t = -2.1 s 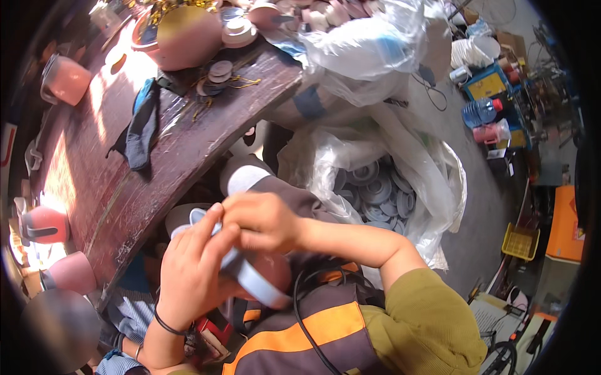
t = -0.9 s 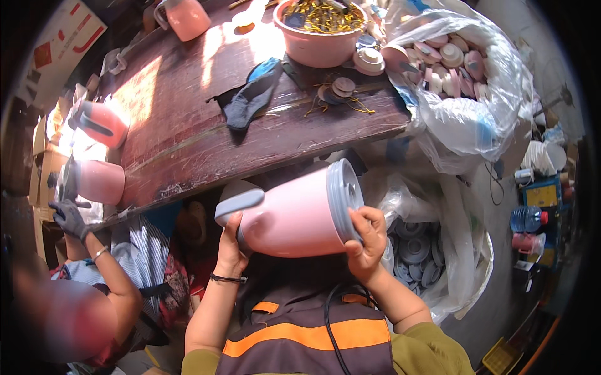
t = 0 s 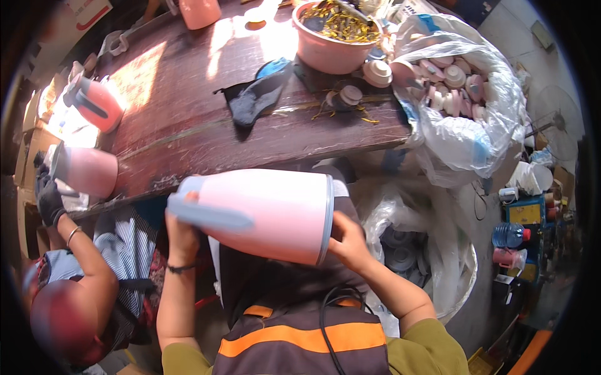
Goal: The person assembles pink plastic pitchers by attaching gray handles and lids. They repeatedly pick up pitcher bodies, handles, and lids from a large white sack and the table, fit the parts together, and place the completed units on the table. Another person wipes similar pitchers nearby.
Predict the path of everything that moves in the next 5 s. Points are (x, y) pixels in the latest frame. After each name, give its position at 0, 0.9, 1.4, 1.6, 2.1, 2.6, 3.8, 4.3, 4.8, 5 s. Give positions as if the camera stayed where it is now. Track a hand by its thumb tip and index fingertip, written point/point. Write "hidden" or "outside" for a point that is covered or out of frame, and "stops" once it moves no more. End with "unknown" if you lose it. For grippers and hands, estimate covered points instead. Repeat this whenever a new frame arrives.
pink pitcher with gray handle: (258, 214) (268, 211) (284, 213) (283, 217) (279, 221) (256, 228) (268, 261) (269, 215) stops
pink pitcher lid: (377, 73) (373, 72) (318, 193) (314, 196) (327, 186) (312, 201) (290, 199) (245, 158) (250, 161) (247, 163)
round tag with gold string: hidden hidden hidden hidden hidden hidden hidden (356, 93) (300, 219) (286, 223)
left hand: (193, 197)/(201, 189) (250, 225)/(239, 192) (265, 221)/(274, 190) (275, 218)/(279, 192) (322, 248)/(314, 232) (301, 244)/(285, 238) (290, 245)/(290, 248) (262, 211)/(267, 204) (267, 218)/(275, 206) (269, 226)/(274, 213)
right hand: (317, 235)/(314, 225) (371, 89)/(381, 61) (327, 190)/(314, 159) (317, 212)/(316, 163) (323, 190)/(326, 157) (308, 217)/(315, 179) (284, 205)/(280, 195) (358, 94)/(363, 89) (304, 203)/(307, 200) (286, 217)/(291, 212)

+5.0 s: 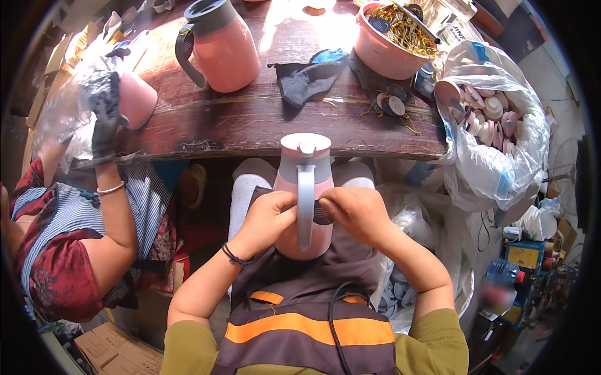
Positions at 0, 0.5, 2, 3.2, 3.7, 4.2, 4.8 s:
pink pitcher with gray handle: (304, 200) (304, 200) (301, 207) (146, 83) stops
pink pitcher with gray handle: (224, 47) (224, 47) (224, 47) (224, 47) (223, 50) (242, 63) (270, 173)
pink pitcher lid: (305, 142) (303, 145) (287, 151) (109, 50) stops
round tag with gold string: (322, 212) (322, 204) (231, 133) hidden hidden hidden hidden
left hand: (302, 211)/(308, 199) (299, 202)/(307, 192) (242, 140)/(234, 126) (210, 155)/(214, 141) (172, 36)/(183, 25) (213, 53)/(199, 47) (189, 149)/(217, 143)
right hand: (323, 205)/(328, 201) (322, 197)/(321, 190) (307, 222)/(302, 213) (203, 134)/(206, 97) (422, 247)/(422, 243) (388, 236)/(394, 238) (383, 235)/(390, 222)

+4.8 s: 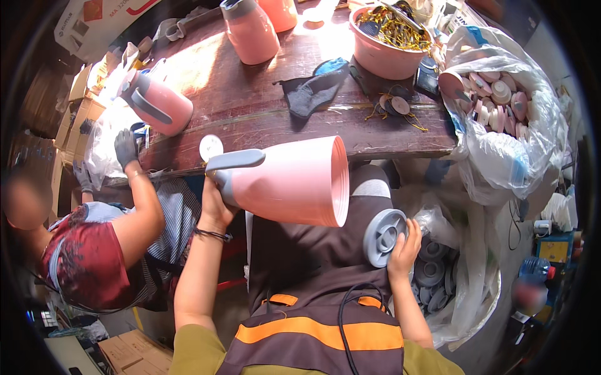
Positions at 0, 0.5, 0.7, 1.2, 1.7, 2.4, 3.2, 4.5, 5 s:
pink pitcher with gray handle: (285, 183) (291, 190) (298, 200) (299, 217) (305, 216) (306, 226) (335, 235) (303, 229) (304, 236)
round gray pitcher base: (385, 237) (402, 207) (350, 193) (369, 220) (379, 230) hidden hidden hidden hidden
pink pitcher lid: (451, 84) (451, 84) (451, 84) (451, 84) (451, 84) (451, 84) (381, 237) (357, 209) (327, 237)
left hand: (208, 165)/(234, 158) (218, 184)/(242, 176) (225, 193)/(251, 185) (219, 203)/(231, 181) (228, 194)/(233, 173) (263, 213)/(279, 198) (323, 226)/(329, 217) (336, 239)/(333, 229) (313, 206)/(319, 196)
right hand: (399, 237)/(407, 223) (411, 220)/(408, 211) (353, 234)/(361, 213) (369, 203)/(354, 199) (365, 211)/(349, 212) (456, 114)/(457, 114) (393, 210)/(387, 207) (363, 224)/(368, 194) (351, 271)/(342, 235)

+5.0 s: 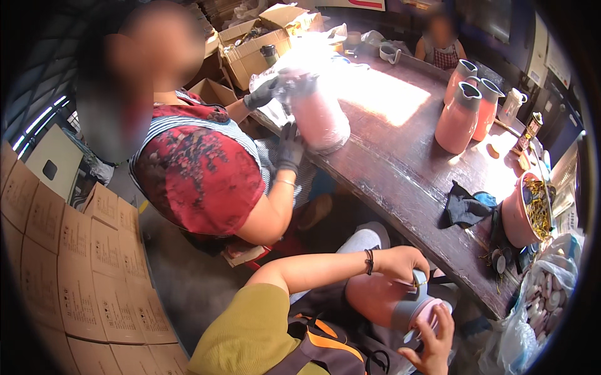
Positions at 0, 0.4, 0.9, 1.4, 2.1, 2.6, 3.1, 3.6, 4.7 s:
pink pitcher with gray handle: (387, 300) (382, 306) (394, 235) (366, 146) (366, 79) stops
pink pitcher with gray handle: (458, 119) (458, 119) (458, 119) (458, 119) (458, 119) (461, 124) (448, 123) (389, 252) (368, 276)
pink pitcher lid: (428, 317) (439, 314) (453, 202) (371, 105) (364, 48) stops
left hand: (414, 287)/(422, 283) (410, 314)/(408, 305) (409, 209)/(399, 206) (353, 128)/(353, 136) (376, 112)/(362, 95) (474, 106)/(465, 85) (449, 112)/(432, 101) (414, 226)/(397, 214) (393, 261)/(383, 251)
right hand: (398, 348)/(419, 321) (424, 328)/(432, 302) (455, 303)/(451, 294) (420, 317)/(419, 310) (427, 314)/(422, 311) (423, 311)/(421, 308) (427, 320)/(424, 318) (427, 370)/(423, 367) (452, 301)/(447, 293)

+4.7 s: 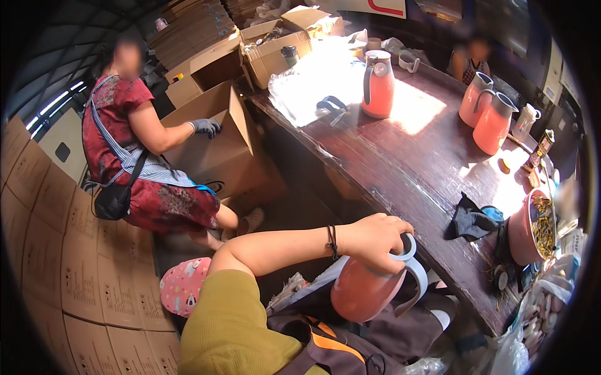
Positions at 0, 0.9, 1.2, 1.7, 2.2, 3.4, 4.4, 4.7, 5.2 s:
pink pitcher with gray handle: (370, 281) (398, 274) (398, 283) (409, 278) (414, 273) (417, 282) (413, 304) (409, 305) (382, 307)
round gray pitcher base: hidden (446, 296) (439, 311) (445, 308) (455, 293) hidden hidden hidden hidden
pink pitcher lid: hidden hidden hidden hidden hidden hidden (536, 321) (433, 320) (414, 333)
left hand: (396, 268)/(387, 257) (361, 232)/(374, 242) (373, 234)/(383, 246) (369, 231)/(380, 231) (377, 256)/(382, 232) (392, 251)/(403, 216) (401, 306)/(403, 295) (402, 316)/(406, 305) (395, 304)/(405, 298)
right hand: (450, 313)/(446, 305) (421, 318)/(440, 302) (406, 338)/(431, 316) (474, 303)/(473, 281) (456, 307)/(443, 291) (471, 312)/(465, 310) (534, 328)/(535, 331) (449, 322)/(450, 311) (395, 347)/(404, 326)

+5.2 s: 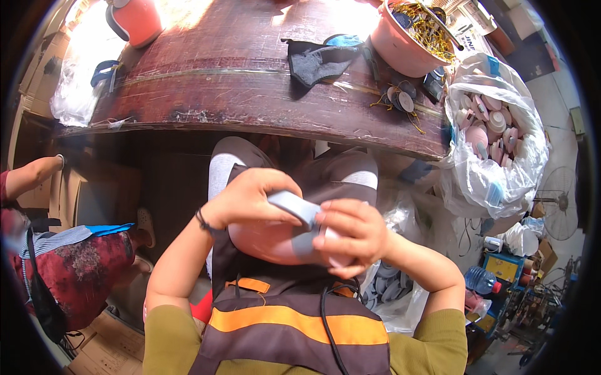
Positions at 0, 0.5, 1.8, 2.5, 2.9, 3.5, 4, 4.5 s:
pink pitcher with gray handle: (277, 232) (287, 210) (305, 191) (302, 195) (306, 194) (306, 194) (306, 194) (310, 199)
pink pitcher lid: (338, 239) (358, 193) (309, 131) (316, 135) (320, 134) (320, 134) (320, 134) (317, 143)
round tag with gold string: (405, 101) (405, 101) (405, 101) (332, 185) (343, 195) (343, 192) (320, 187) (262, 109)
left hand: (289, 216)/(296, 200) (324, 239)/(323, 223) (289, 179)/(301, 193) (308, 199)/(316, 191) (275, 186)/(280, 193) (296, 202)/(309, 164) (312, 193)/(322, 162) (273, 115)/(267, 104)
right hand: (333, 262)/(319, 241) (346, 189)/(348, 169) (404, 101)/(412, 100) (341, 183)/(343, 182) (359, 197)/(356, 193) (353, 197)/(354, 189) (339, 192)/(333, 186) (336, 207)/(332, 195)

